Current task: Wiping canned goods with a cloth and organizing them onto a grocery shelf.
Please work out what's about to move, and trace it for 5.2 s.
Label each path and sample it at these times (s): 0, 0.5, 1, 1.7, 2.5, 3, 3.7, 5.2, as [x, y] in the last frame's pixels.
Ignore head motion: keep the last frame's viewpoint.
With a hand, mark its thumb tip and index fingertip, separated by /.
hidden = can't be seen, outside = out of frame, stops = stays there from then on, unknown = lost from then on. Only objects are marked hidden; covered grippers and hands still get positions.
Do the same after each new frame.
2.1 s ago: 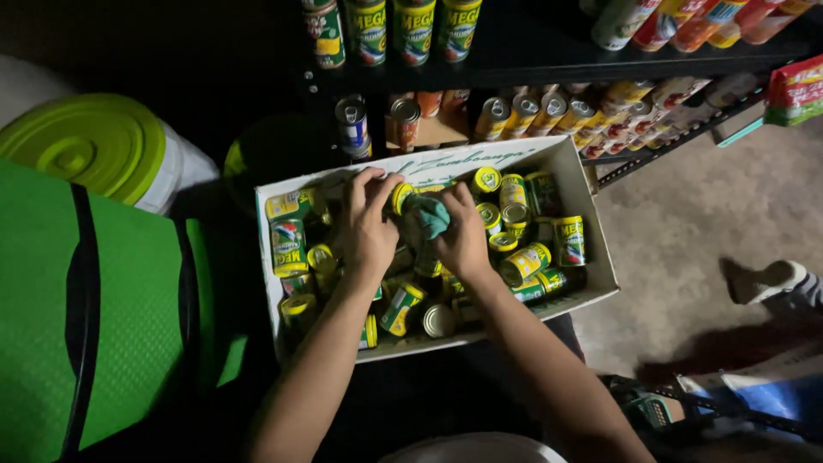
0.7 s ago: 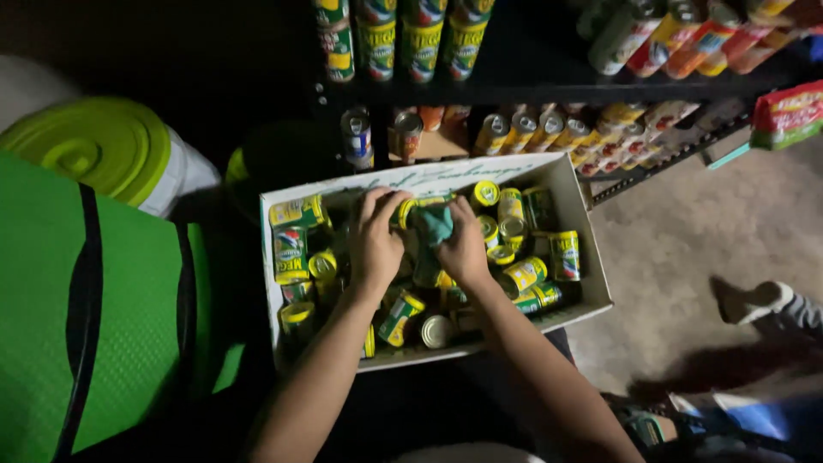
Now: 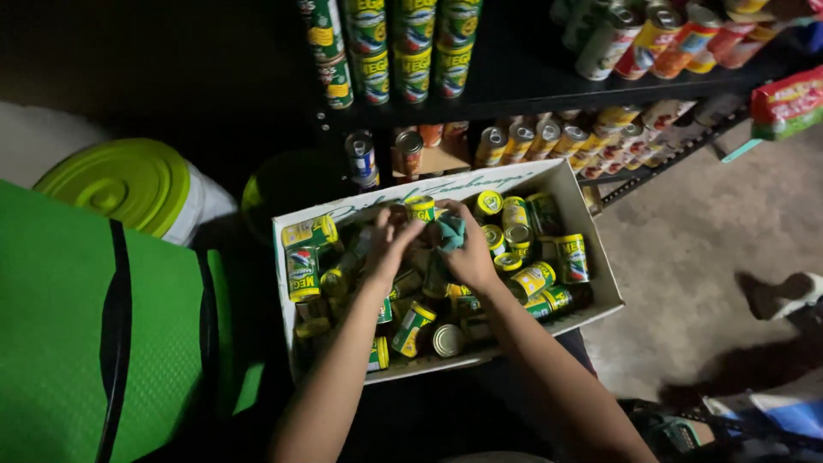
teal cloth: [450, 233] [451, 228] [563, 86] outside [536, 4] [553, 102] [455, 238] [480, 241]
green and yellow sardine can: [419, 211] [426, 204] [518, 21] outside outside outside hidden hidden
green and yellow sardine can: hidden hidden [437, 265] [437, 265] [437, 265] [429, 256] [418, 243] hidden
left hand: [418, 224]/[402, 213] [426, 224]/[408, 190] [495, 85]/[475, 16] [520, 31]/outside [456, 124]/[467, 77] [450, 216]/[458, 200] [421, 233]/[419, 226] [446, 286]/[443, 274]
right hand: [430, 232]/[439, 206] [430, 233]/[437, 205] [517, 73]/[555, 17] outside [506, 15]/outside [537, 81]/[567, 46] [450, 255]/[451, 216] [477, 217]/[490, 224]

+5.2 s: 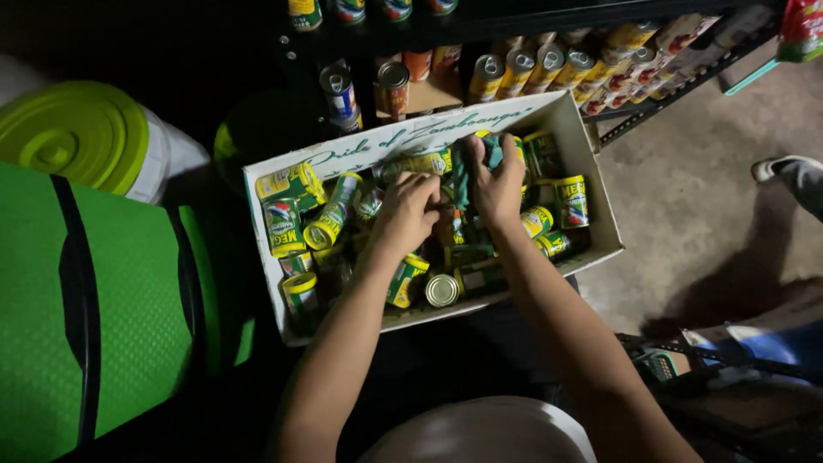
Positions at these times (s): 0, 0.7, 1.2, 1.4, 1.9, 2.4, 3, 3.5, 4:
teal cloth: [473, 165] [407, 208] [417, 193] [405, 216] [422, 189] [462, 193] [432, 217] stops
green and yellow sardine can: hidden [392, 179] [394, 187] [399, 184] [415, 193] [426, 198] [417, 197] [411, 176] [416, 177]
left hand: [437, 216]/[433, 202] [371, 146]/[392, 178] [372, 157]/[403, 167] [380, 140]/[395, 181] [392, 166]/[402, 180] [425, 204]/[416, 212] [404, 190]/[420, 196] [394, 166]/[409, 172] [398, 174]/[413, 176]
right hand: [469, 137]/[484, 145] [418, 227]/[409, 190] [429, 218]/[422, 173] [422, 234]/[403, 197] [430, 210]/[422, 164] [459, 208]/[462, 176] [432, 227]/[436, 213] [429, 227]/[428, 199] [421, 228]/[439, 190]

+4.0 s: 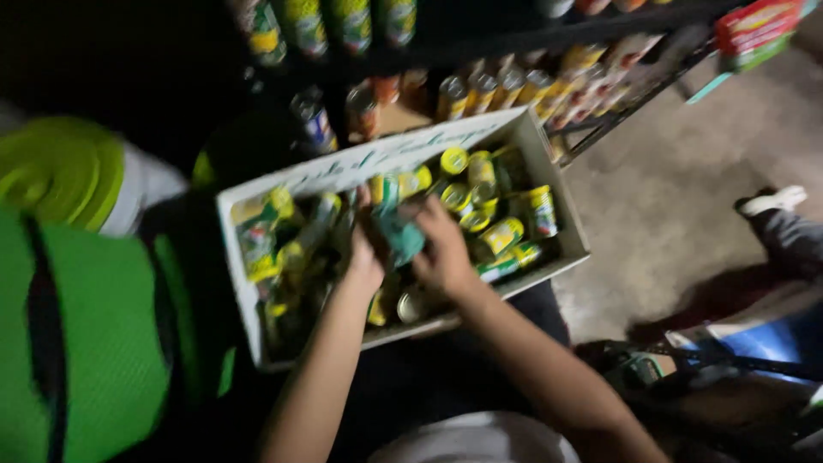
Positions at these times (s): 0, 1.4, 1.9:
teal cloth: [400, 238] [422, 223] [426, 220]
green and yellow sardine can: [385, 198] [376, 211] [393, 214]
left hand: [369, 195]/[386, 195] [342, 180]/[368, 187] [383, 191]/[399, 195]
right hand: [395, 247]/[409, 208] [422, 228]/[432, 219] [414, 221]/[423, 216]

